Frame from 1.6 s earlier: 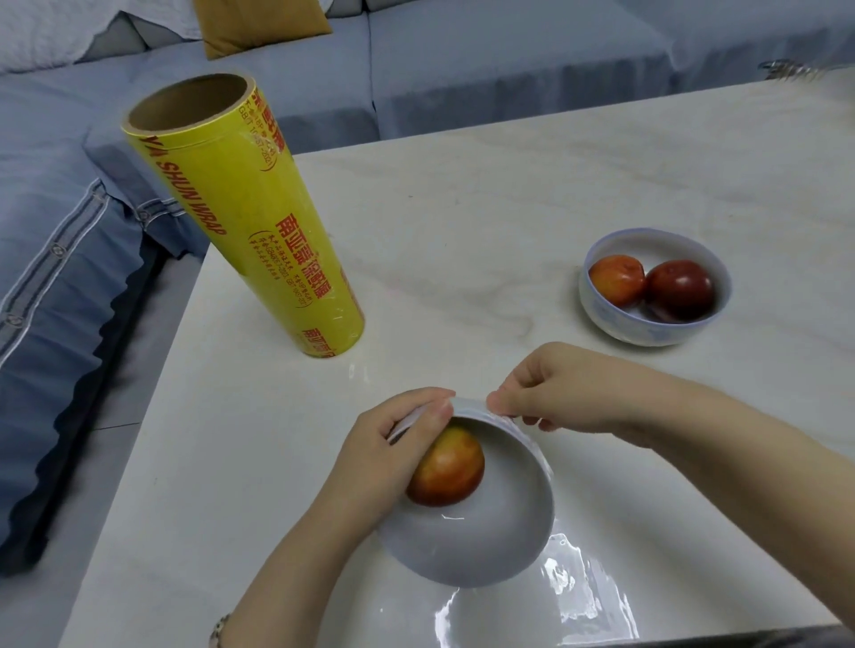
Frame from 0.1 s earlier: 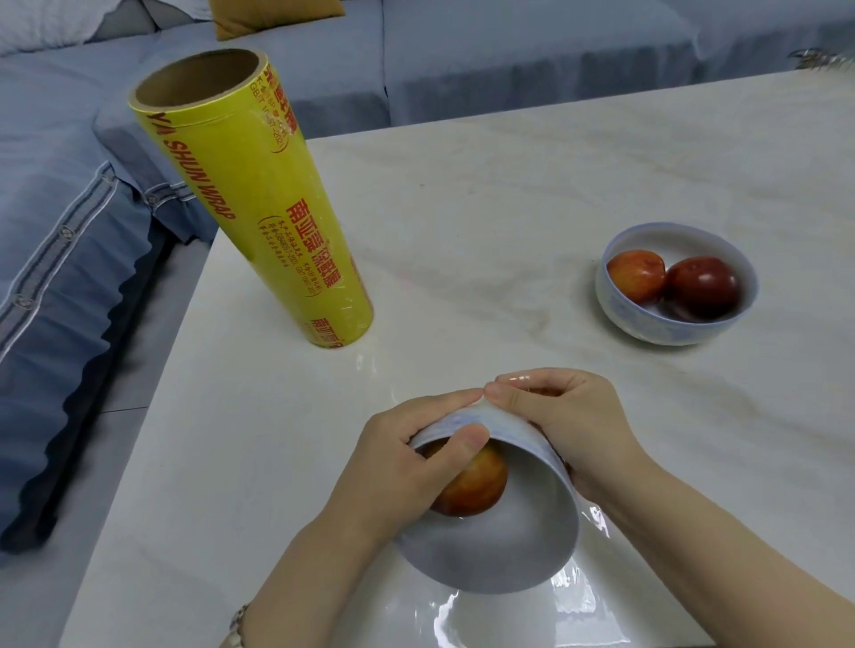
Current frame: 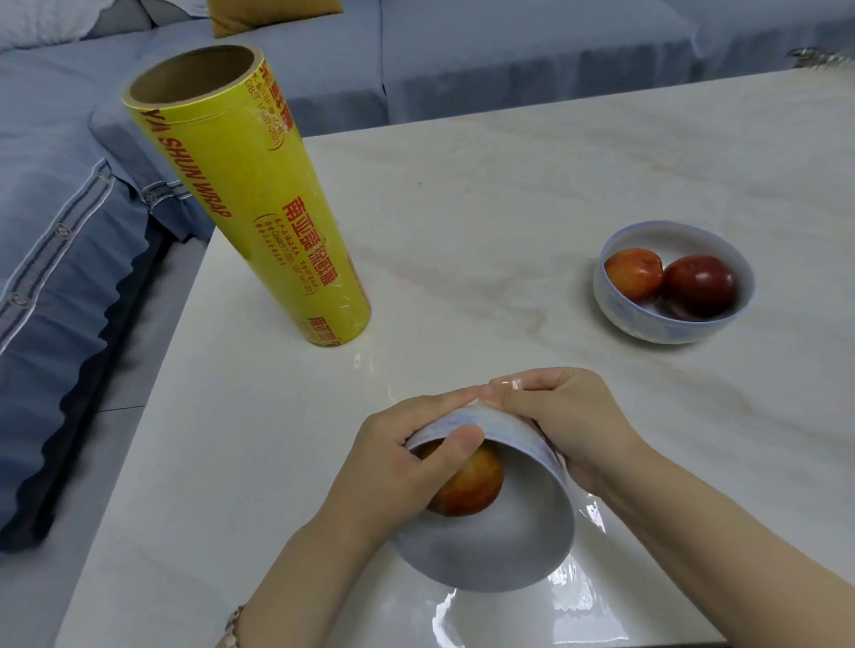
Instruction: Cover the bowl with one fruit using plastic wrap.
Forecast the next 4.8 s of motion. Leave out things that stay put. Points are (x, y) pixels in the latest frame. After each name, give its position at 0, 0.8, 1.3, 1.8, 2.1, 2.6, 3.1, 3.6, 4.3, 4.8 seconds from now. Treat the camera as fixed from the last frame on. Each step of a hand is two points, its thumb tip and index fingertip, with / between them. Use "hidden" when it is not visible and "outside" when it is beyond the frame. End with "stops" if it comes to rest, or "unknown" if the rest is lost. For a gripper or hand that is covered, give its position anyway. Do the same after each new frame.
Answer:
white bowl with one fruit: (482, 497) (479, 498) (467, 494) (470, 486) (462, 484) (468, 498) stops
left hand: (482, 431)/(505, 396) (470, 428)/(497, 402) (441, 394)/(460, 395) (418, 395)/(418, 413) (441, 379)/(458, 396) (445, 405)/(470, 397) (452, 408)/(468, 398) (454, 418)/(486, 399) (447, 417)/(471, 408) (391, 390)/(435, 406)
right hand: (476, 393)/(478, 394) (512, 429)/(481, 408) (491, 409)/(490, 465) (527, 424)/(499, 413) (508, 414)/(505, 415) (515, 403)/(523, 424) (478, 367)/(502, 396) (467, 377)/(482, 404) (476, 401)/(440, 402) (518, 414)/(500, 416)

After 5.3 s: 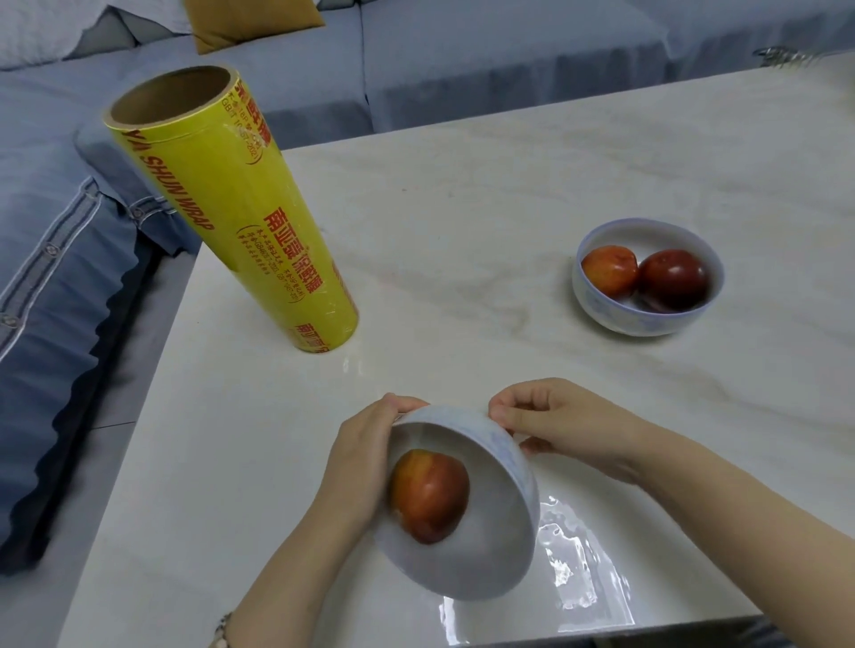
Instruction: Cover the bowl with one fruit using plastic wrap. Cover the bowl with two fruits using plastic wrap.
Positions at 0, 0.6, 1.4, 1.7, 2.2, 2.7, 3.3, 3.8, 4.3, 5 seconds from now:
white bowl with one fruit: (456, 502) (458, 491) (501, 334) (488, 248) (501, 249) stops
blue-rimmed bowl with two fruits: (648, 277) (648, 277) (648, 277) (648, 277) (648, 277) (650, 288) (468, 409) (468, 422) stops
yellow roll of plastic wrap: (240, 216) (240, 216) (240, 216) (240, 216) (240, 216) (240, 216) (240, 216) (248, 242) (298, 420) (360, 434)
left hand: (400, 391)/(434, 415) (380, 378)/(420, 410) (387, 310)/(413, 323) (374, 375)/(398, 379) (420, 376)/(441, 379) (392, 406)/(416, 407) (321, 310)/(219, 290) (330, 257)/(221, 223) (381, 378)/(325, 314) (416, 459)/(355, 319)
right hand: (483, 424)/(478, 432) (496, 419)/(468, 396) (567, 326)/(542, 336) (531, 248)/(522, 265) (578, 295)/(566, 323) (673, 326)/(668, 322) (531, 409)/(507, 386) (488, 349)/(476, 337) (335, 335)/(381, 249) (473, 291)/(467, 295)

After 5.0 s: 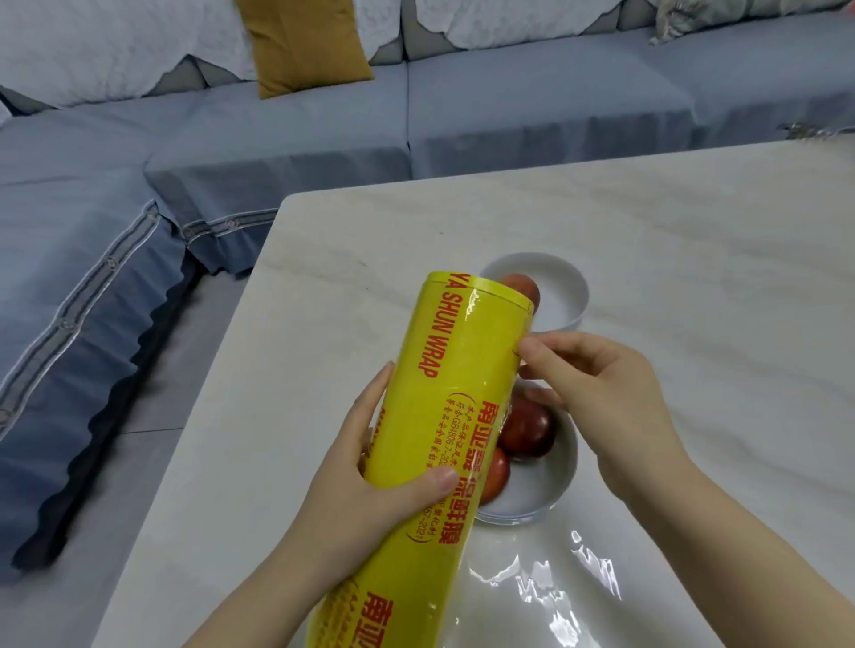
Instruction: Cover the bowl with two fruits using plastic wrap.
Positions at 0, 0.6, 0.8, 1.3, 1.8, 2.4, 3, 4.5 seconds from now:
yellow roll of plastic wrap: (425, 461) (404, 467) (404, 469) (414, 456) (441, 424) (416, 404) (405, 387) (521, 378)
clear sheet of plastic wrap: hidden (509, 354) (503, 360) (493, 367) (520, 361) (490, 388) (466, 406) hidden
left hand: (463, 488)/(408, 355) (470, 473)/(386, 346) (470, 488)/(388, 342) (487, 451)/(399, 321) (482, 401)/(430, 356) (450, 388)/(395, 324) (437, 367)/(381, 316) (559, 382)/(497, 278)
right hand: (515, 339)/(510, 342) (507, 330)/(507, 350) (468, 381)/(467, 393) (450, 438)/(462, 425) (478, 429)/(528, 398) (468, 442)/(482, 450) (441, 470)/(489, 477) (574, 355)/(568, 383)

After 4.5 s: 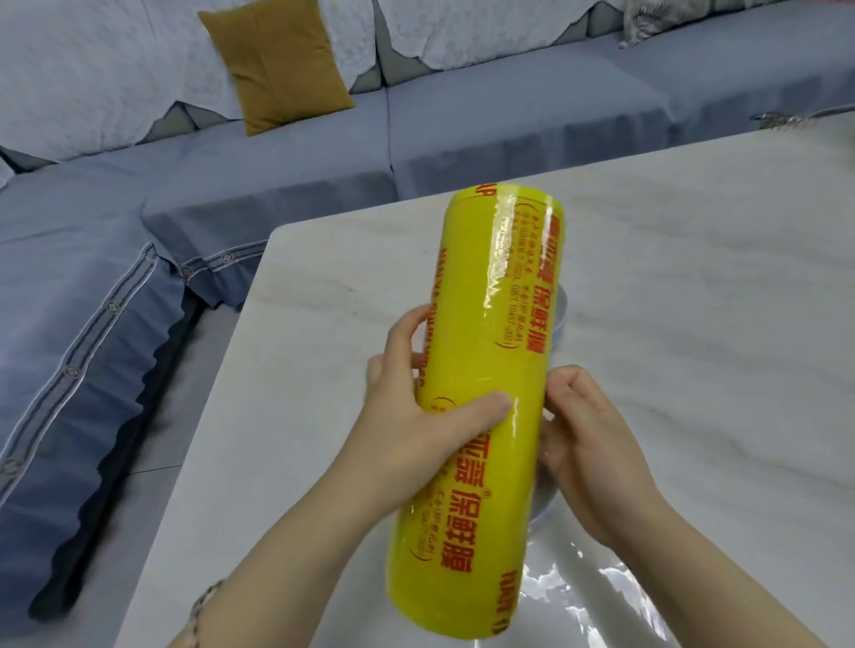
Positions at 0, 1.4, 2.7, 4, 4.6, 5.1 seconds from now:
yellow roll of plastic wrap: (480, 401) (416, 465) (391, 450) (427, 456) stops
clear sheet of plastic wrap: hidden (484, 460) (479, 426) (503, 459) stops
left hand: (517, 401)/(455, 302) (450, 466)/(420, 328) (428, 425)/(362, 322) (493, 418)/(412, 319) stops
right hand: (541, 370)/(537, 398) (483, 358)/(473, 325) (497, 398)/(480, 400) (563, 421)/(547, 433) (562, 416)/(563, 440) (549, 423)/(535, 410)

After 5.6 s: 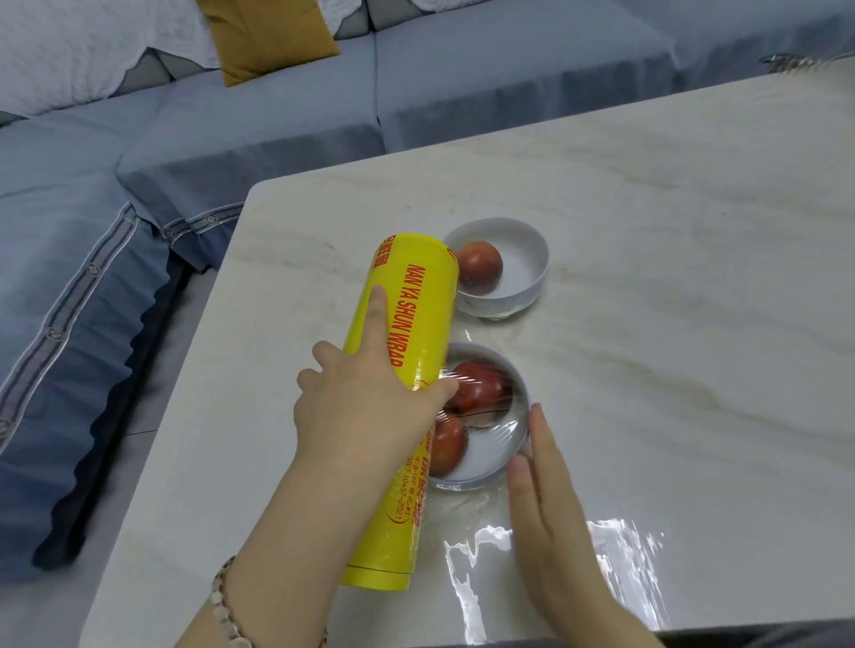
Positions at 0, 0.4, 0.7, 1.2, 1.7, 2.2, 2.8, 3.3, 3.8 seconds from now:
blue-rimmed bowl with two fruits: (466, 415) (466, 415) (466, 415) (466, 415) (456, 413) (501, 410) (485, 412) stops
yellow roll of plastic wrap: (391, 408) (389, 405) (383, 404) (342, 416) (326, 438) (330, 464) (342, 460) stops
clear sheet of plastic wrap: (476, 417) (474, 419) (470, 420) (450, 416) (447, 429) (466, 433) (472, 433) stops
left hand: (462, 369)/(373, 271) (439, 355)/(374, 273) (426, 347)/(381, 271) (404, 371)/(334, 328) (343, 375)/(330, 363) (378, 402)/(289, 333) (369, 347)/(303, 328) (368, 347)/(307, 313) (371, 345)/(309, 311)
right hand: (516, 456)/(530, 398) (532, 449)/(508, 460) (533, 399)/(521, 387) (516, 385)/(480, 375) (513, 383)/(481, 372) (553, 367)/(519, 360) (366, 359)/(384, 338) (380, 361)/(404, 348) (384, 352)/(401, 350)

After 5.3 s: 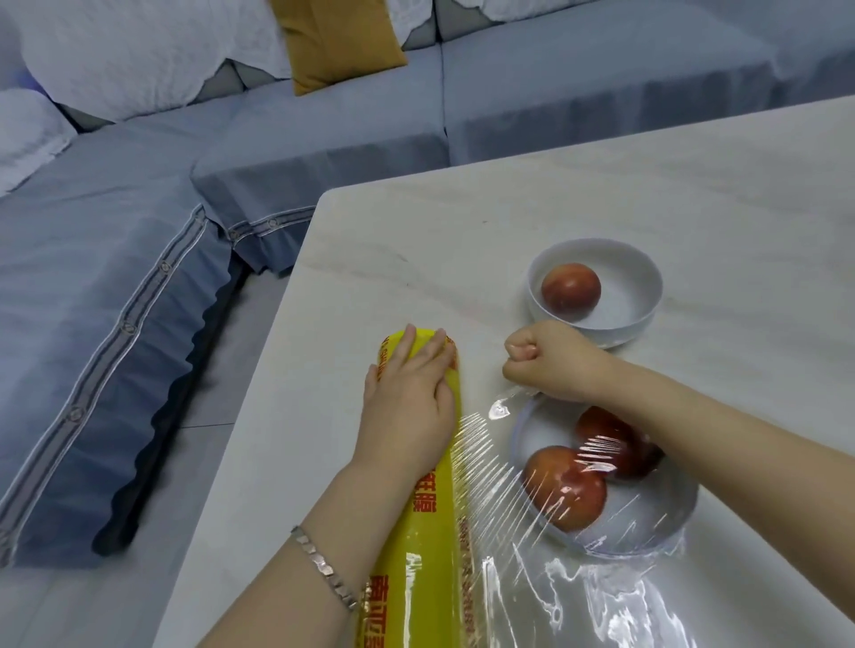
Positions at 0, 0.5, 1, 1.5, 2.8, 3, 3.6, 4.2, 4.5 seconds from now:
yellow roll of plastic wrap: (415, 494) (416, 497) (419, 498) (418, 501) (414, 500) (398, 482) (393, 443) stops
clear sheet of plastic wrap: (568, 474) (567, 483) (570, 482) (570, 485) (564, 496) (558, 492) (552, 493) (552, 485) (554, 482)
left hand: (440, 368)/(456, 334) (427, 372)/(401, 328) (447, 378)/(391, 320) (460, 387)/(388, 320) (453, 425)/(380, 358) (432, 412)/(353, 345) (438, 384)/(364, 330) stops
right hand: (514, 364)/(538, 353) (461, 419)/(460, 354) (460, 426)/(494, 430) (481, 440)/(500, 441) (458, 477)/(488, 494) (457, 445)/(477, 467) (463, 461)/(473, 456) (416, 514)/(464, 514) (442, 487)/(472, 491)

